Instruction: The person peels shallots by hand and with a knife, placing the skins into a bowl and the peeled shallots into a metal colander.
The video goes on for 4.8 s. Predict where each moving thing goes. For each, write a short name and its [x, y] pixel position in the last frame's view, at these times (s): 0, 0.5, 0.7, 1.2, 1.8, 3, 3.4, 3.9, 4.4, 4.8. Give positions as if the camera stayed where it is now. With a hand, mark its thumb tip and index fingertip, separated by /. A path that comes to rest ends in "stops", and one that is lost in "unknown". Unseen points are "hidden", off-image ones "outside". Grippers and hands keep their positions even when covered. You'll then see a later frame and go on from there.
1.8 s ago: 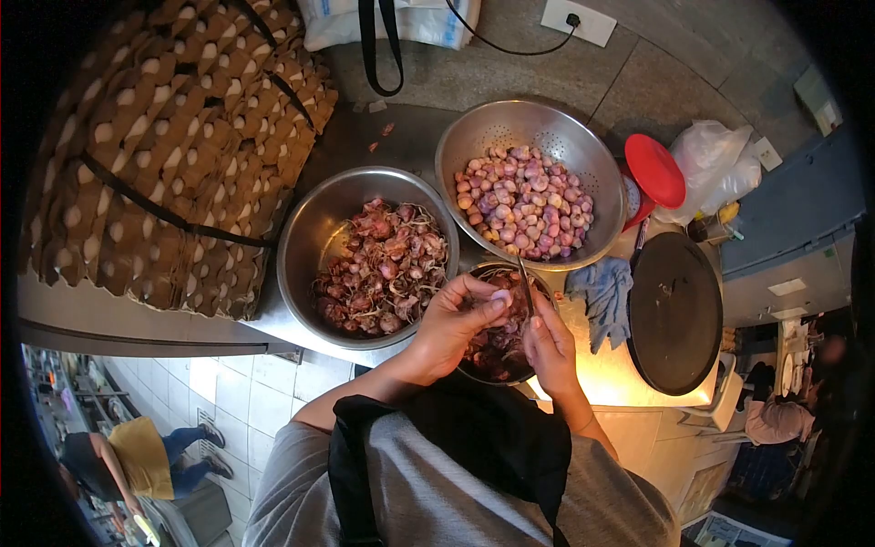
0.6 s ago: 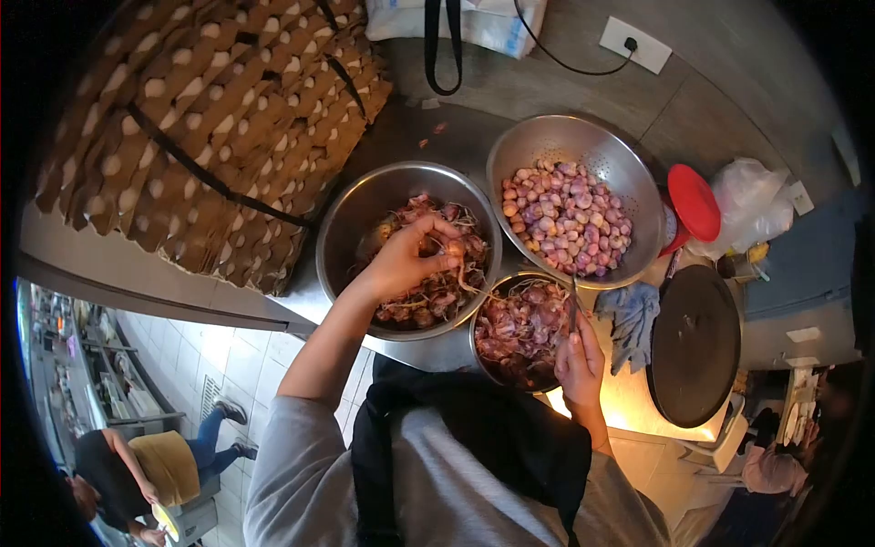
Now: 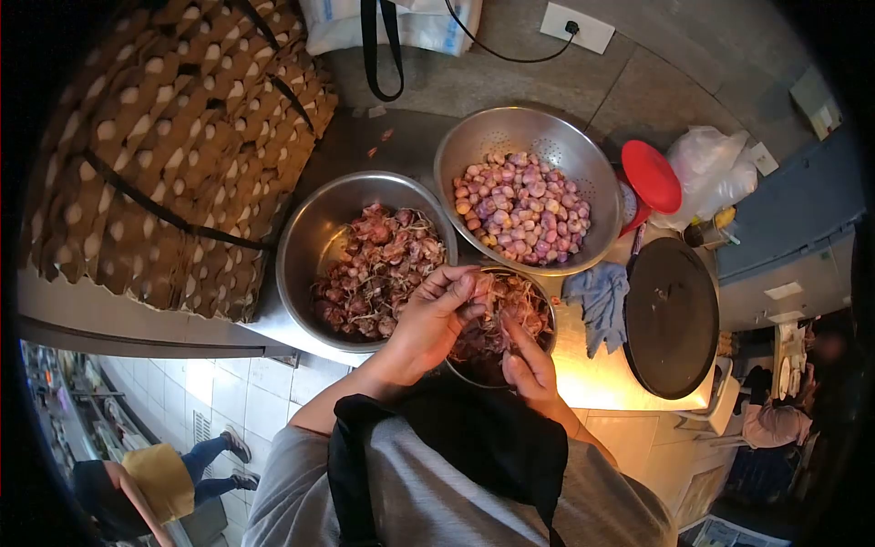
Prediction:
small kitchen knife: [502, 317] [507, 309] [516, 307] [531, 288] [521, 296] [502, 315] [518, 307] [503, 312] [520, 301] [507, 309]
shallot with dry stem: [479, 287] [495, 311] [505, 316] [514, 315] [505, 314] [487, 309] [501, 307] [491, 309] [505, 305] [495, 307]
left hand: [466, 280]/[473, 271] [494, 306]/[494, 293] [503, 316]/[499, 303] [509, 332]/[508, 304] [508, 321]/[505, 293] [499, 320]/[485, 287] [503, 323]/[486, 285] [502, 324]/[476, 281] [501, 317]/[495, 284] [500, 317]/[489, 284]
right hand: [511, 355]/[510, 315] [514, 344]/[510, 311] [520, 337]/[517, 306] [540, 318]/[532, 308] [534, 325]/[524, 313] [516, 342]/[518, 303] stops

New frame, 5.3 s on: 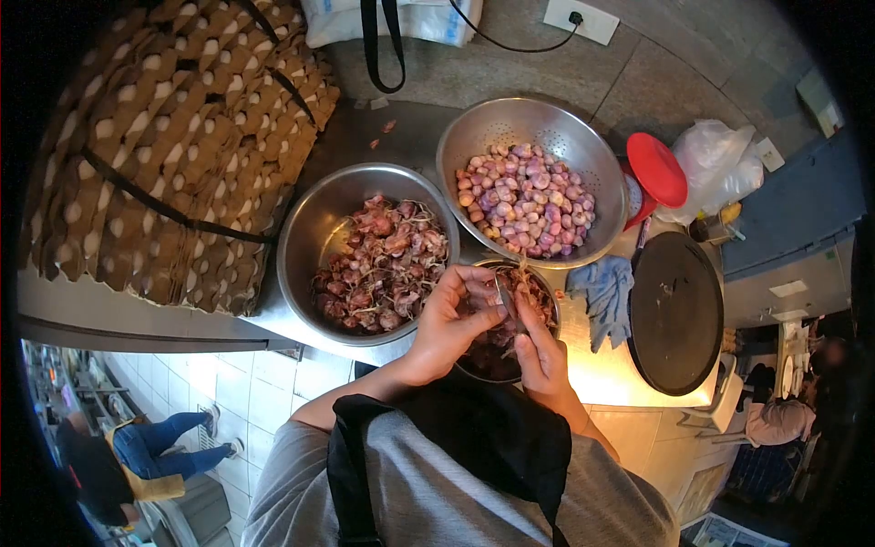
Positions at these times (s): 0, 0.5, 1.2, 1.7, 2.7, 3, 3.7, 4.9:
small kitchen knife: [507, 304] [527, 295] [524, 298] [546, 290] [536, 289] [527, 296] [535, 288] [528, 289]
left hand: [502, 313]/[490, 278] [498, 307]/[493, 277] [495, 296]/[496, 280] [496, 299]/[495, 272] [499, 304]/[500, 280] [496, 297]/[498, 282] [495, 302]/[503, 281] [493, 303]/[506, 286]
right hand: [520, 336]/[521, 298] [534, 329]/[529, 294] [536, 332]/[523, 299] [551, 318]/[549, 285] [544, 318]/[538, 288] [535, 334]/[529, 298] [542, 314]/[539, 284] [539, 319]/[530, 290]

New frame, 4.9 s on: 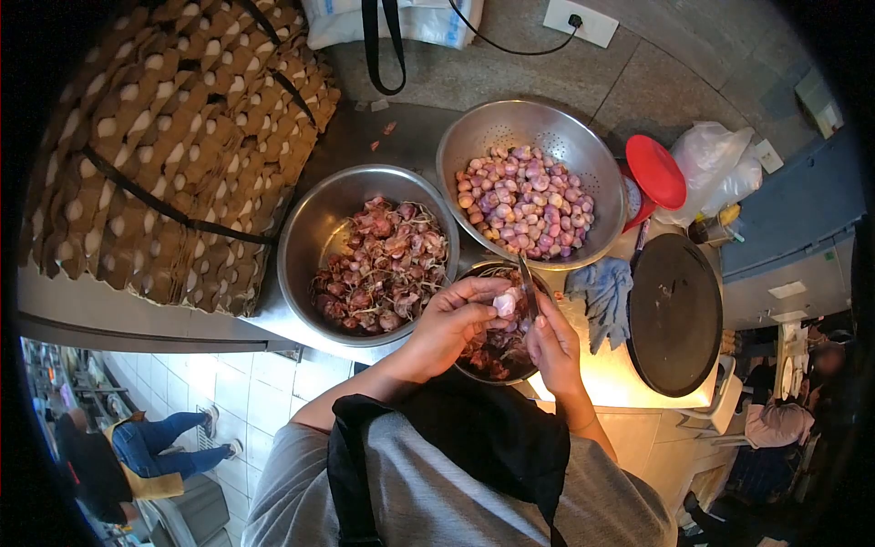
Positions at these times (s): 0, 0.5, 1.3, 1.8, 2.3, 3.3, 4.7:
small kitchen knife: [528, 290] [547, 290] [534, 290] [510, 317] [540, 304] [538, 297] [530, 303]
shallot with dry stem: [505, 305] [500, 300] [505, 303] [490, 303] [499, 260] hidden hidden
dry reddish shallot piece: hidden hidden hidden hidden hidden [359, 220] [502, 325]
left hand: [493, 304]/[506, 286] [497, 303]/[507, 281] [500, 310]/[508, 289] [496, 307]/[495, 288] [505, 268]/[499, 254] [366, 221]/[362, 217] [491, 317]/[497, 313]
right hand: [539, 320]/[530, 290] [554, 319]/[548, 289] [547, 322]/[544, 289] [523, 343]/[528, 302] [544, 331]/[547, 297] [542, 330]/[539, 298] [548, 324]/[519, 309]

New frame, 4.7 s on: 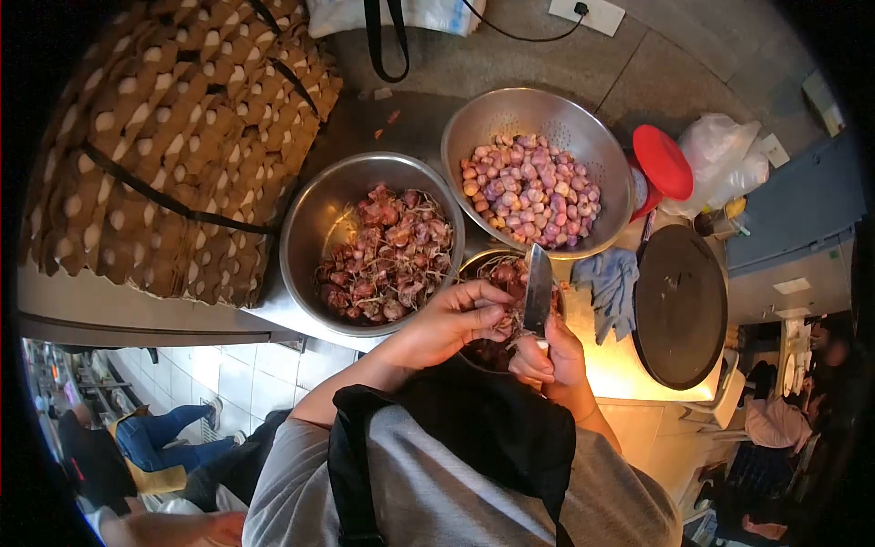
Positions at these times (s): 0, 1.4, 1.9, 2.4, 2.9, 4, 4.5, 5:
small kitchen knife: [537, 293] [583, 287] [577, 288] [573, 282] [570, 281] [560, 302] [562, 336] [531, 356]
dry reddish shallot piece: [509, 315] [496, 303] [527, 293] hidden hidden hidden hidden hidden
small unpeeled shallot: hidden hidden hidden hidden hidden hidden [353, 245] [441, 294]
left hand: [497, 307]/[504, 302] [499, 314]/[494, 302] [532, 298]/[529, 278] [504, 346]/[534, 299] [502, 351]/[518, 326] [346, 258]/[349, 250] [348, 259]/[353, 252] [435, 295]/[438, 277]
right hand: [555, 314]/[526, 298] [586, 316]/[578, 286] [580, 319]/[570, 290] [574, 313]/[567, 283] [571, 313]/[561, 284] [558, 337]/[553, 302] [553, 368]/[555, 332] [526, 386]/[536, 344]

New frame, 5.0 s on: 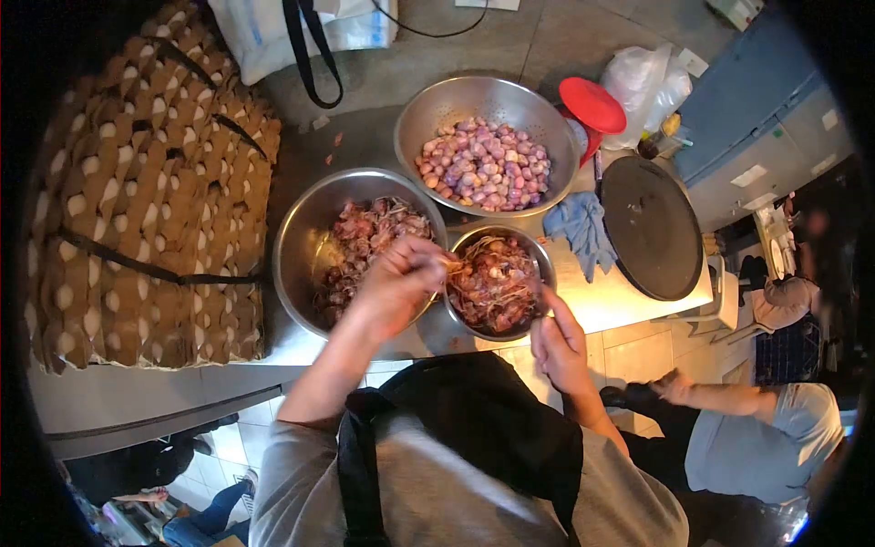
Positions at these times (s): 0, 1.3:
small kitchen knife: [539, 294] [529, 268]
small unpeeled shallot: [446, 265] [514, 266]
left hand: [442, 267]/[439, 252] [512, 275]/[511, 260]
right hand: [545, 320]/[539, 284] [547, 289]/[525, 259]

